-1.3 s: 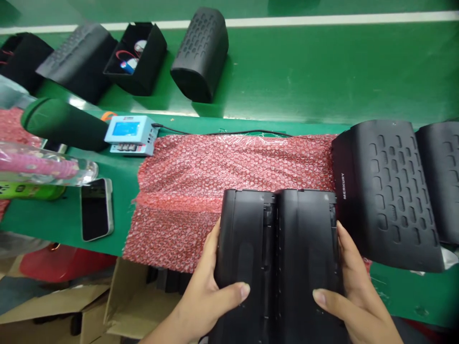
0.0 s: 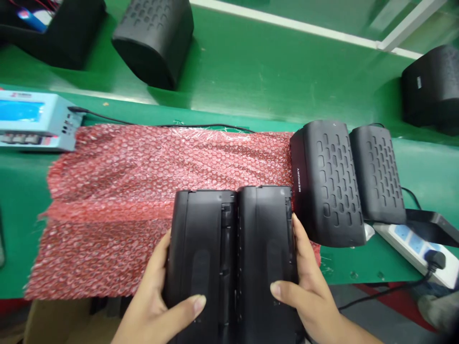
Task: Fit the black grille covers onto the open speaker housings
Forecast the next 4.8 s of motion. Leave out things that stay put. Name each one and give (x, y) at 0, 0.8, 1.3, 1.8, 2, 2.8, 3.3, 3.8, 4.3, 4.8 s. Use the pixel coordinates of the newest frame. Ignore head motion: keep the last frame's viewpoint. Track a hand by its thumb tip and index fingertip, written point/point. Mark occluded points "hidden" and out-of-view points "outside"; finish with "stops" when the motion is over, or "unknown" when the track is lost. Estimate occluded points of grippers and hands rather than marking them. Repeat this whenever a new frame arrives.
black speaker with grille cover: (202, 269) (203, 274) (201, 281) (205, 276) (208, 269) (206, 272) (199, 288) (194, 297) (197, 293) (200, 290)
black speaker with grille cover: (268, 266) (269, 267) (270, 268) (255, 259) (252, 255) (255, 252) (255, 272) (258, 278) (257, 293) (273, 271)
left hand: (208, 282)/(179, 231) (204, 283)/(178, 231) (204, 290)/(180, 229) (206, 298)/(177, 226) (210, 296)/(177, 226) (207, 297)/(177, 228) (191, 298)/(178, 228) (190, 293)/(180, 226) (193, 290)/(181, 224) (184, 277)/(180, 225)
right hand: (275, 278)/(293, 218) (276, 275)/(294, 219) (278, 275)/(300, 225) (217, 316)/(200, 297) (216, 306)/(193, 293) (226, 301)/(197, 291) (226, 307)/(206, 291) (227, 312)/(207, 293) (254, 292)/(228, 285) (288, 264)/(298, 226)

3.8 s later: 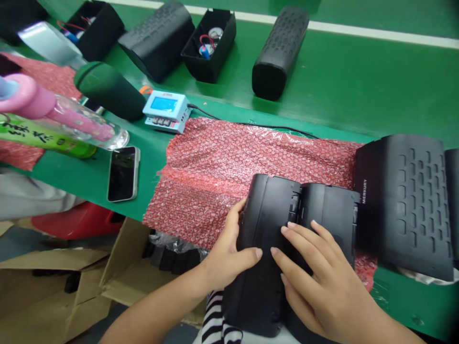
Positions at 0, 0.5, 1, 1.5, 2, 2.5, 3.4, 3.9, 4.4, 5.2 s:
black speaker with grille cover: (262, 254) (261, 253) (262, 253) (262, 251) (261, 245) (262, 247) (232, 233) (236, 234) (193, 190) (189, 187)
black speaker with grille cover: (323, 258) (326, 267) (324, 266) (325, 268) (329, 265) (326, 268) (320, 258) (320, 256) (316, 255) (312, 268)
left hand: (263, 249)/(249, 200) (265, 247)/(248, 200) (258, 236)/(247, 201) (263, 247)/(248, 201) (269, 245)/(248, 202) (274, 254)/(244, 200) (245, 239)/(219, 184) (251, 243)/(226, 181) (209, 186)/(193, 145) (308, 261)/(282, 204)
right hand: (289, 276)/(273, 255) (316, 269)/(304, 250) (343, 263)/(357, 233) (342, 262)/(357, 233) (344, 268)/(358, 230) (323, 267)/(353, 229) (325, 268)/(347, 229) (323, 262)/(345, 228) (329, 249)/(343, 212) (325, 250)/(336, 206)

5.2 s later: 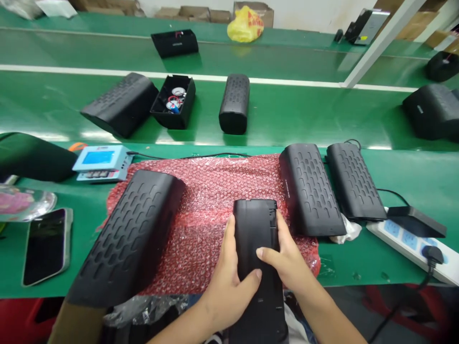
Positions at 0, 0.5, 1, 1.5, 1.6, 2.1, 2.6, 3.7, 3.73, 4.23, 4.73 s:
left hand: (254, 264)/(229, 221) (256, 261)/(232, 217) (260, 264)/(233, 219) (257, 265)/(232, 216) (258, 275)/(231, 217) (258, 282)/(229, 218) unknown
right hand: (258, 248)/(271, 207) (260, 247)/(270, 208) (258, 263)/(277, 208) (254, 275)/(276, 217) (254, 275)/(276, 218) (255, 268)/(276, 217) (256, 274)/(276, 217) stops

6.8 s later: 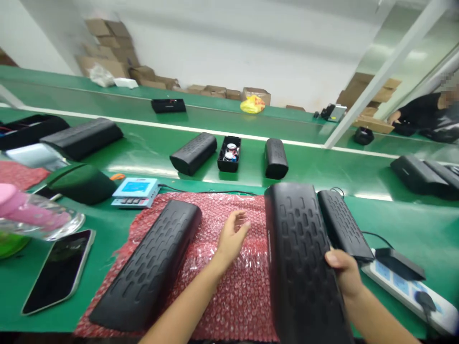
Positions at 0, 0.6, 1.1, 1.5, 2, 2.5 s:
black speaker with grille cover: (151, 265) (151, 265) (151, 265) (151, 265) (151, 265) (164, 256)
black speaker with grille cover: hidden (261, 158) (267, 163) (272, 158) stops
open black speaker housing with drivers: (229, 154) (229, 154) (229, 154) (230, 156) (238, 162) (253, 222)
left hand: (248, 222)/(246, 215) (255, 219)/(258, 219) (260, 221)/(260, 220) (259, 221)/(259, 221) (261, 228)/(259, 223) (178, 269)/(161, 220)

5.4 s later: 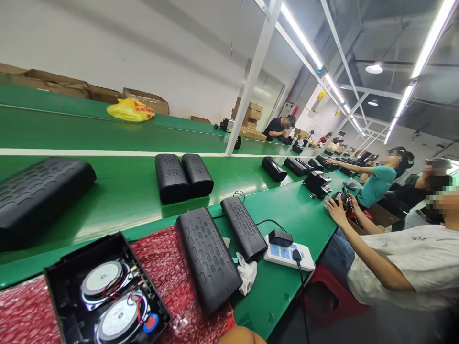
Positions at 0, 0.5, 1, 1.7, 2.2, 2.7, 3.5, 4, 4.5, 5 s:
black speaker with grille cover: hidden hidden outside (31, 274) outside (108, 324) (111, 329) (107, 333) (97, 342) outside

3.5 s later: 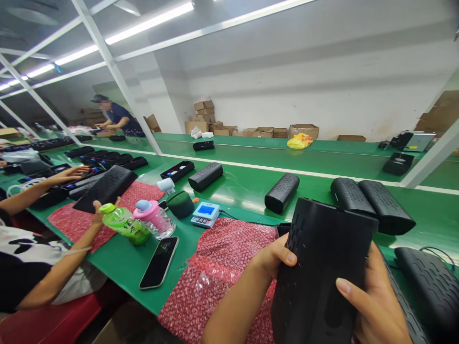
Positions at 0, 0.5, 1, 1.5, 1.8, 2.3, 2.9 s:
left hand: (295, 265)/(321, 248) (294, 262)/(322, 247) (296, 258)/(324, 243) (299, 254)/(328, 243) (299, 255)/(329, 243) (297, 257)/(318, 257) (296, 257)/(317, 252)
right hand: (336, 266)/(352, 231) (335, 263)/(351, 229) (334, 260)/(349, 225) (336, 260)/(347, 222) (337, 263)/(349, 222) (337, 267)/(349, 226) (328, 262)/(343, 220)

